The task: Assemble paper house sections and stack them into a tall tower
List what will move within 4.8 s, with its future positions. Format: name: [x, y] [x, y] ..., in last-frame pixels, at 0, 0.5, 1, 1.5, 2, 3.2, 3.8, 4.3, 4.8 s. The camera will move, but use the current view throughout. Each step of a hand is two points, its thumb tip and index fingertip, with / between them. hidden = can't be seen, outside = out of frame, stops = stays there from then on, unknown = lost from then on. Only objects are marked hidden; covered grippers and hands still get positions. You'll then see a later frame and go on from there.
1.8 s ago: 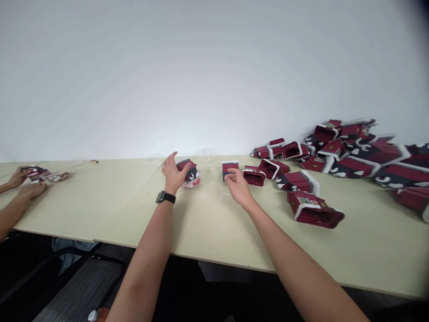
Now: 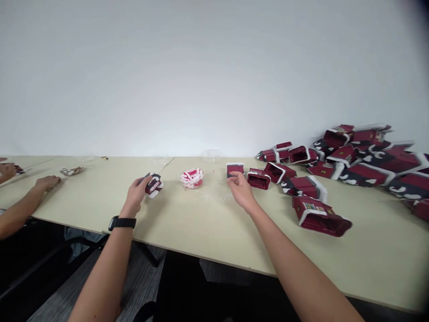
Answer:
maroon paper house: [153, 185] [130, 187] [107, 182] [74, 174] hidden hidden hidden hidden hidden
maroon paper house: [235, 172] [234, 172] [234, 172] [235, 172] [233, 171] [221, 183] [223, 182] [223, 183] [230, 173]
red and white striped paper awning: hidden hidden hidden hidden hidden hidden hidden [197, 163] [220, 174]
left hand: [152, 176]/[151, 178] [137, 188]/[121, 189] unknown
right hand: [229, 179]/[229, 175] [227, 181]/[229, 176] [227, 182]/[228, 177] [237, 179]/[240, 171] [245, 176]/[249, 168] [228, 184]/[235, 169] [226, 187]/[231, 172] [222, 186]/[230, 180] [226, 177]/[239, 175]

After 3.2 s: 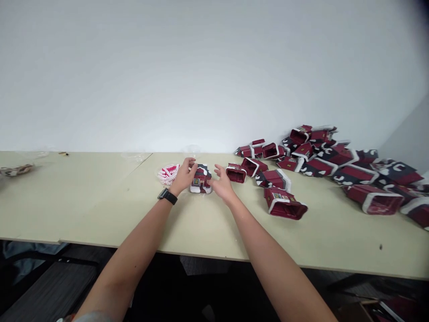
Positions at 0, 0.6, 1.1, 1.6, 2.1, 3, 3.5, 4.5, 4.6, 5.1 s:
maroon paper house: [201, 180] [202, 179] [203, 180] [209, 170] [211, 169] [210, 169] [207, 172] stops
red and white striped paper awning: hidden hidden [176, 160] [200, 171] [203, 172] [197, 164] [203, 167] stops
left hand: [197, 164]/[197, 162] [168, 168]/[163, 171] [180, 161]/[178, 161] [203, 166]/[198, 167] [205, 168]/[202, 171] [198, 166]/[199, 165] [202, 169]/[205, 168] [201, 168]/[206, 170] [201, 168]/[206, 169] [202, 167]/[206, 166]
right hand: [208, 181]/[214, 165] [205, 184]/[211, 168] [201, 183]/[210, 176] [205, 174]/[218, 171] [207, 172]/[220, 171] [209, 169]/[219, 170] [207, 171]/[215, 172] [209, 170]/[214, 173] stops

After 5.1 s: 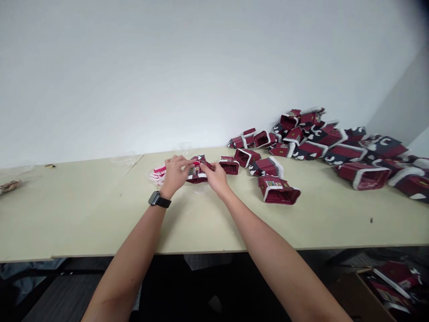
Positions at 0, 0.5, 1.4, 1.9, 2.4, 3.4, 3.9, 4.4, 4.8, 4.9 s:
left hand: [192, 164]/[197, 163] [192, 165]/[195, 164] [192, 165]/[196, 165] [197, 164]/[198, 160] [200, 165]/[200, 161] [198, 166]/[199, 165] [199, 173]/[192, 166] [209, 174]/[206, 153] [190, 161]/[187, 145] [189, 161]/[186, 144]
right hand: [200, 163]/[205, 168] [201, 163]/[205, 169] [201, 164]/[205, 168] [197, 164]/[204, 160] [200, 166]/[206, 161] [197, 170]/[206, 164] [202, 164]/[211, 154] [226, 152]/[212, 149] [229, 149]/[204, 147] [229, 150]/[205, 148]

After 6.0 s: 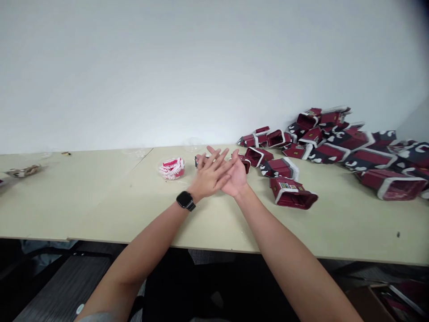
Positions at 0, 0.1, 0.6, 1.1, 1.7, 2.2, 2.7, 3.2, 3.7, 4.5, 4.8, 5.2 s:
maroon paper house: [200, 163] [200, 163] [200, 163] [200, 163] [207, 170] [132, 144] [75, 186] [51, 196] [43, 188] hidden hidden hidden
red and white striped paper awning: hidden hidden hidden [204, 170] [205, 169] [134, 143] [79, 185] [51, 195] [34, 190] hidden hidden hidden
left hand: [229, 174]/[234, 157] [215, 164]/[218, 148] [227, 172]/[225, 149] [194, 156]/[186, 140] [209, 173]/[203, 158] [139, 147]/[115, 141] [87, 186]/[63, 183] [61, 199]/[32, 200] [89, 167]/[96, 169] [203, 164]/[206, 164] [208, 167]/[212, 168] [207, 168]/[212, 168]
right hand: [236, 148]/[209, 146] [237, 147]/[209, 146] [238, 147]/[212, 146] [236, 148]/[219, 151] [223, 159]/[223, 158] [226, 158]/[225, 158] [221, 161]/[220, 160] [219, 164]/[217, 162] [216, 163]/[216, 163] [201, 183]/[188, 176] [197, 195]/[179, 187] [194, 199]/[175, 189]

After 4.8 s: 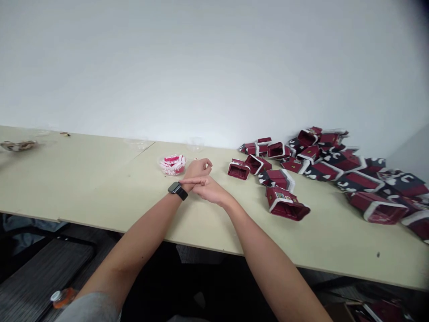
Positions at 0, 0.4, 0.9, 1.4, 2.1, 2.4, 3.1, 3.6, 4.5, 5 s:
maroon paper house: [239, 169] [239, 169] [239, 169] [238, 162] [233, 170] [233, 170] [232, 171] [214, 164] [221, 162] [221, 162]
left hand: [208, 168]/[213, 169] [208, 168]/[212, 169] [209, 169]/[212, 169] [202, 160]/[200, 161] [204, 161]/[204, 162] [204, 162]/[204, 162] [206, 162]/[205, 163] [211, 157]/[215, 162] [184, 152]/[185, 153] [177, 162]/[177, 163]
right hand: [196, 193]/[179, 183] [193, 196]/[175, 184] [194, 194]/[177, 183] [231, 165]/[229, 157] [232, 167]/[233, 165] [239, 177]/[237, 166] [242, 172]/[242, 160] [226, 165]/[221, 157] [220, 161]/[228, 156] [222, 160]/[229, 157]

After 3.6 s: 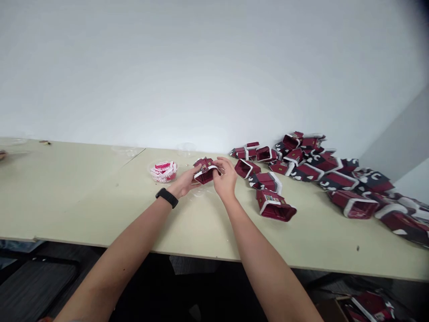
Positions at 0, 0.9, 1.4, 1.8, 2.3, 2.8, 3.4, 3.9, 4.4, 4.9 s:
red and white striped paper awning: hidden hidden hidden [179, 157] [194, 161] [203, 167] [203, 171] [203, 169] stops
left hand: [203, 163]/[207, 168] [176, 159]/[177, 160] [169, 169]/[169, 170] [179, 155]/[179, 154] [199, 163]/[197, 162] [203, 168]/[204, 166] [203, 170]/[206, 170] [197, 167]/[205, 169] [199, 167]/[207, 171] [202, 166]/[201, 160]

